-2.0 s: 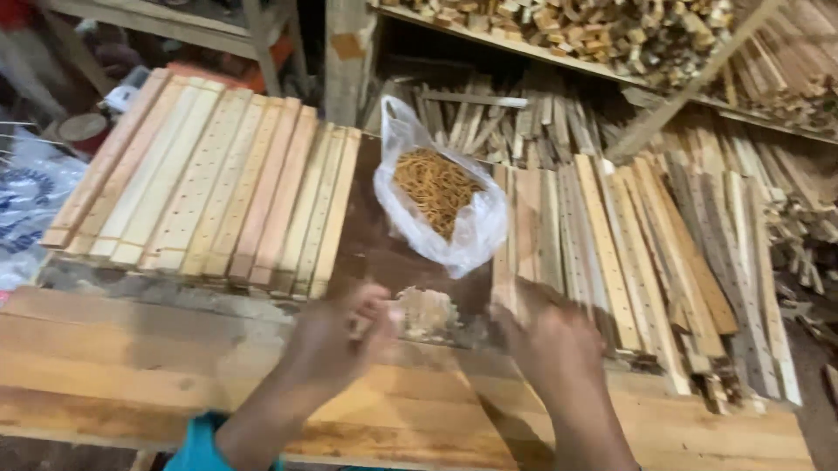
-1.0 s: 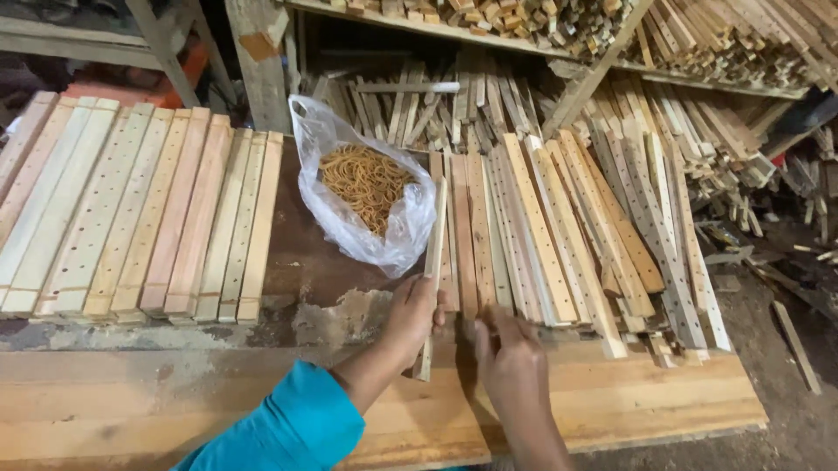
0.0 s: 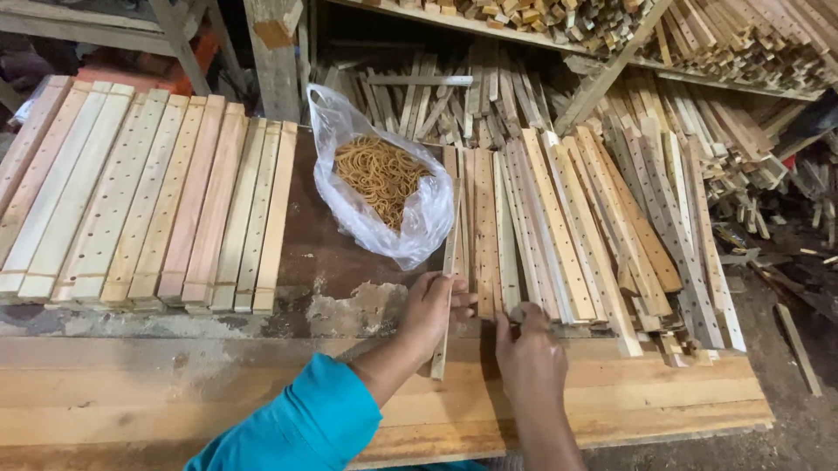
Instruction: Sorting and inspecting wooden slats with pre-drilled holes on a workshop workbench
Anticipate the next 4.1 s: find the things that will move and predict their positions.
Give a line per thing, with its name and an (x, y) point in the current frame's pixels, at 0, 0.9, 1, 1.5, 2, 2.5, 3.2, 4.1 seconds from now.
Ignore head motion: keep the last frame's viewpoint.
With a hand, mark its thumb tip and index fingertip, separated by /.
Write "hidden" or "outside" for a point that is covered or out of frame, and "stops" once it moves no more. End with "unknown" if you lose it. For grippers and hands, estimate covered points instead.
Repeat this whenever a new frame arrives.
pair of pale drilled wooden slats: (449, 277) (456, 239) (461, 239) (462, 236) (442, 290) (470, 280) (367, 287) (368, 287)
left hand: (452, 276)/(462, 282) (457, 261)/(464, 256) (461, 262)/(467, 256) (465, 270)/(463, 261) (468, 302)/(477, 293) (484, 317)/(484, 306) (355, 207)/(371, 222) (389, 220)/(379, 230)
right hand: (501, 316)/(516, 314) (454, 362)/(450, 345) (450, 363)/(450, 349) (447, 366)/(454, 325) (389, 386)/(390, 383) (565, 307)/(608, 209) (406, 210)/(397, 204) (393, 225)/(386, 210)

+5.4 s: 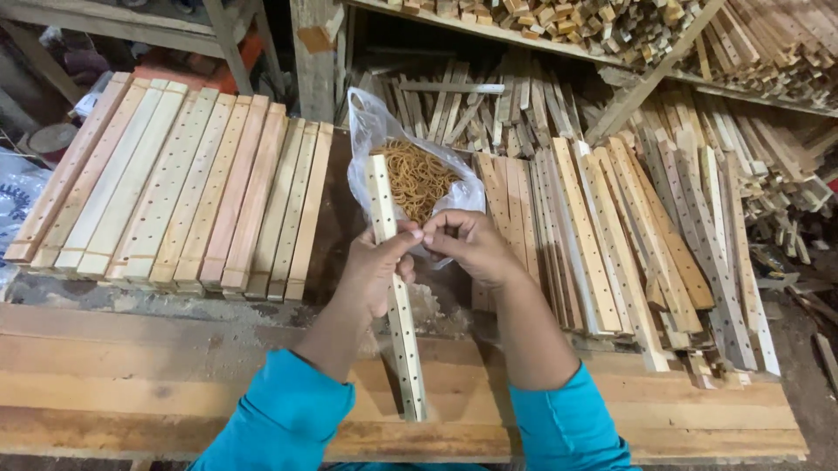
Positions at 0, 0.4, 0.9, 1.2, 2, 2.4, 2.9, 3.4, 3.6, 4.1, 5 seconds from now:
pair of pale drilled wooden slats: (395, 285) (397, 287) (401, 289) (402, 289) (403, 305) (402, 309) (393, 291) (403, 301) (401, 300) (406, 298) (366, 228)
tan rubber band: (420, 235) (429, 236) (434, 232) (424, 234) (407, 186) (406, 178) (406, 169) (406, 176) (399, 182) hidden hidden
left hand: (423, 234)/(414, 231) (425, 240)/(411, 234) (427, 241)/(408, 236) (427, 247)/(412, 237) (408, 226)/(428, 248) (401, 219)/(428, 257) (372, 205)/(403, 236) (398, 223)/(425, 246) (397, 222)/(420, 243) (403, 223)/(427, 243) (265, 183)/(278, 175)
right hand: (421, 239)/(427, 237) (437, 219)/(436, 221) (457, 208)/(456, 210) (432, 228)/(425, 230) (431, 186)/(434, 163) (406, 171)/(403, 179) (466, 163)/(455, 150) (398, 160)/(396, 155) (378, 212)/(386, 158) (400, 181)/(392, 154) (492, 290)/(488, 271)

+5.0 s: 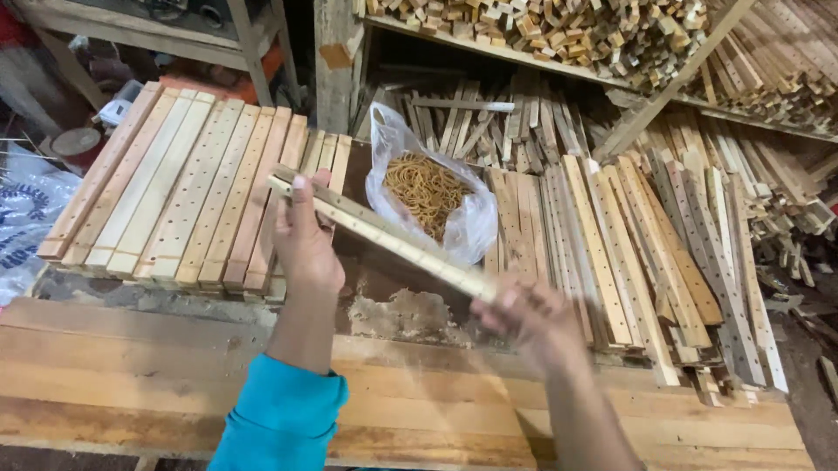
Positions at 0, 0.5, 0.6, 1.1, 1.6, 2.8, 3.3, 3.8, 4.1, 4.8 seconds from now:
pair of pale drilled wooden slats: (386, 235) (378, 299) (392, 306) (408, 311) (415, 321) (409, 311) (412, 321) (433, 280) (426, 277) (299, 218)
tan rubber band: hidden hidden hidden hidden (437, 190) (387, 199) (390, 208) (458, 167) (447, 163) hidden
left hand: (294, 190)/(305, 183) (329, 185)/(359, 193) (354, 190)/(380, 203) (390, 206)/(397, 215) (396, 212)/(410, 216) (390, 213)/(404, 217) (400, 220)/(410, 233) (444, 238)/(463, 249) (441, 237)/(432, 230) (286, 311)/(274, 277)
right hand: (506, 298)/(502, 280) (444, 347)/(436, 331) (461, 248)/(458, 250) (437, 205)/(436, 204) (459, 183)/(449, 157) (406, 190)/(411, 178) (380, 204)/(370, 185) (471, 152)/(445, 139) (452, 174)/(450, 186) (307, 153)/(323, 154)

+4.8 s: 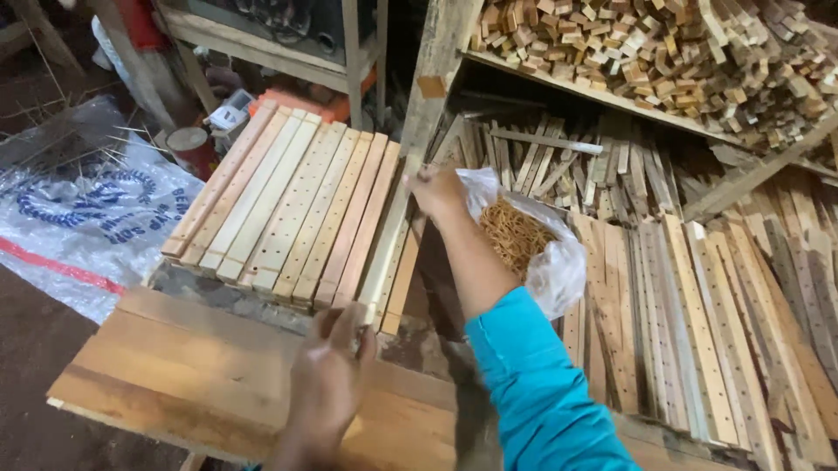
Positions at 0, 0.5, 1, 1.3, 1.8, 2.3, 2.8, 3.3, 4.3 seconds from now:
pair of tan drilled wooden slats: hidden hidden (610, 304) (614, 312) (578, 311) (572, 314) (588, 298) (521, 322) (487, 303)
left hand: (370, 335)/(363, 299) (366, 328)/(355, 308) (531, 395)/(523, 377) (588, 356)/(576, 349) (573, 323)/(563, 365) (568, 343)/(576, 342) (573, 337)/(589, 354) (535, 283)/(544, 273) (488, 245)/(494, 255)
right hand: (403, 178)/(415, 179) (394, 208)/(402, 189) (607, 369)/(630, 395) (612, 378)/(611, 381) (595, 388)/(593, 363) (599, 410)/(598, 401) (552, 430)/(570, 410) (531, 461)/(527, 423) (557, 342)/(553, 335)

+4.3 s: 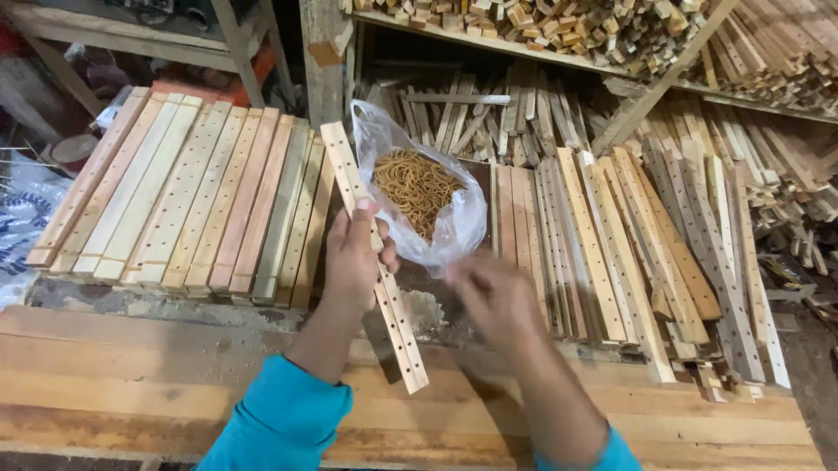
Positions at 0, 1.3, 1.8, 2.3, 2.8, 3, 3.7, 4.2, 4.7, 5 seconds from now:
pair of tan drilled wooden slats: (375, 258) (401, 284) (397, 287) (398, 275) (409, 288) (405, 281) (409, 289) (360, 185) (346, 270) (374, 289)
left hand: (363, 200)/(376, 210) (416, 225)/(422, 249) (406, 216)/(421, 242) (406, 217)/(417, 239) (425, 228)/(431, 253) (421, 226)/(427, 251) (431, 232)/(438, 256) (212, 215)/(323, 174) (318, 187)/(330, 196) (370, 201)/(375, 213)
right hand: (448, 282)/(445, 277) (427, 164)/(434, 143) (427, 135)/(439, 190) (436, 151)/(440, 139) (422, 150)/(415, 146) (413, 165)/(402, 172) (427, 162)/(415, 147) (500, 218)/(489, 213) (406, 298)/(413, 305) (408, 203)/(405, 196)

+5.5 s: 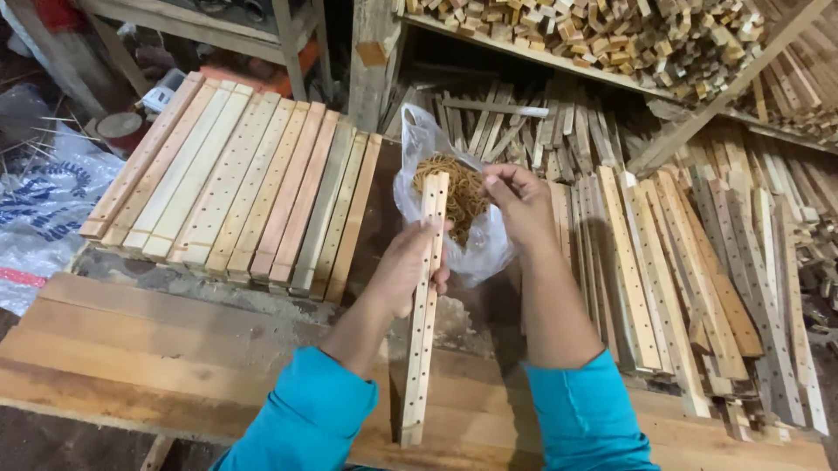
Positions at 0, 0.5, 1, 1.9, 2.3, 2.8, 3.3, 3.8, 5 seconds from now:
pair of tan drilled wooden slats: (424, 306) (425, 320) (424, 315) (421, 308) (423, 308) (419, 315) (426, 327) (434, 336) (430, 317)
tan rubber band: (482, 184) (449, 200) (460, 198) (435, 229) (447, 235) (447, 216) (446, 204) (456, 208) (422, 196)
left hand: (436, 219)/(450, 224) (451, 231)/(457, 239) (438, 223)/(445, 233) (442, 241)/(434, 236) (448, 245)/(443, 240) (447, 230)/(438, 238) (453, 231)/(456, 255) (467, 237)/(468, 263) (439, 217)/(444, 247)
right hand: (487, 180)/(486, 170) (451, 191)/(446, 183) (479, 196)/(477, 178) (444, 230)/(435, 212) (446, 232)/(447, 222) (472, 208)/(458, 176) (439, 198)/(429, 188) (443, 194)/(449, 214) (410, 182)/(410, 170)

